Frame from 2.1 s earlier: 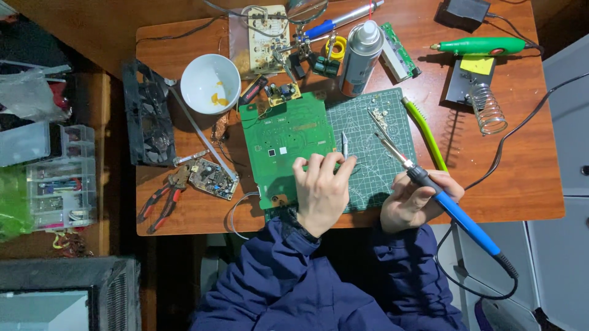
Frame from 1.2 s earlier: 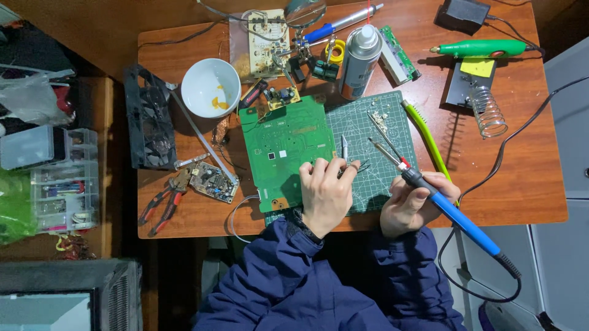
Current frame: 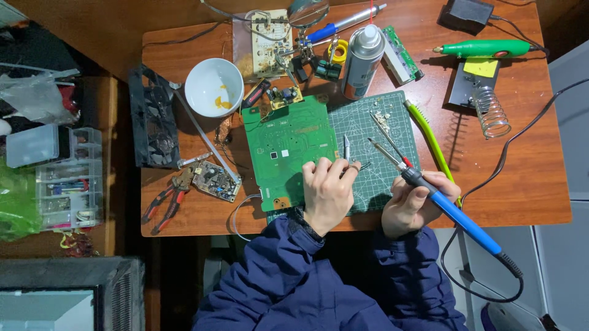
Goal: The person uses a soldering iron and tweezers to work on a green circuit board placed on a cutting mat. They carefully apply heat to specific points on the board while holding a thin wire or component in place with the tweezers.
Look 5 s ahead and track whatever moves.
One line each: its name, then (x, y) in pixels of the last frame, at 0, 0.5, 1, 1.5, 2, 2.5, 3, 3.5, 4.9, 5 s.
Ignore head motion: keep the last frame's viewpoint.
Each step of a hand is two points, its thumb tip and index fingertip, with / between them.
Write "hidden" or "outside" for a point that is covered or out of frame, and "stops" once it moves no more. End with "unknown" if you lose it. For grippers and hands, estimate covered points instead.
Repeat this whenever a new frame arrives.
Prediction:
blue soldering iron: (446, 204) (446, 204) (446, 204) (445, 204) (445, 204) (444, 204) (425, 205) (424, 201) stops
thin dark tweezers: (359, 167) (360, 167) (360, 168) (358, 169) (360, 169) (344, 171) (299, 177) (304, 185) stops
left hand: (344, 171)/(359, 166) (347, 170)/(360, 167) (346, 171)/(361, 167) (345, 170)/(359, 167) (344, 171)/(359, 169) (326, 177)/(341, 172) (286, 181)/(299, 177) (290, 188)/(305, 181) (290, 189)/(300, 183) (291, 188)/(299, 182)
right hand: (428, 192)/(428, 180) (426, 193)/(426, 180) (427, 192)/(426, 180) (427, 191)/(428, 180) (426, 191)/(425, 179) (426, 193)/(426, 180) (397, 192)/(400, 184) (392, 185)/(392, 181) (378, 191)/(382, 187) (376, 191)/(381, 187)

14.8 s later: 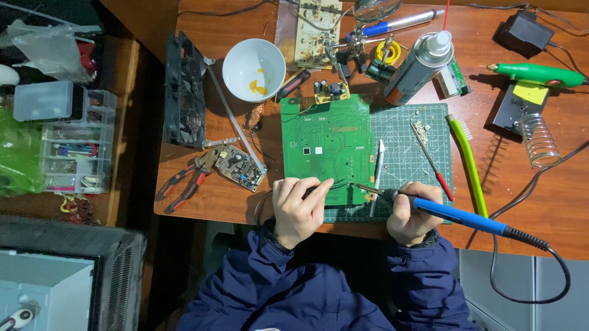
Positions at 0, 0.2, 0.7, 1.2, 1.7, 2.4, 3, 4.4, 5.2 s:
blue soldering iron: (445, 211) (446, 210) (450, 208) (451, 200) (456, 201) (454, 205) (452, 204) (444, 221) (441, 224)
right hand: (403, 194)/(406, 193) (404, 192)/(406, 192) (407, 190)/(411, 188) (406, 185)/(410, 186) (410, 185)/(415, 185) (406, 189)/(411, 188) (407, 186)/(411, 187) (399, 200)/(404, 199) (398, 203)/(404, 200)

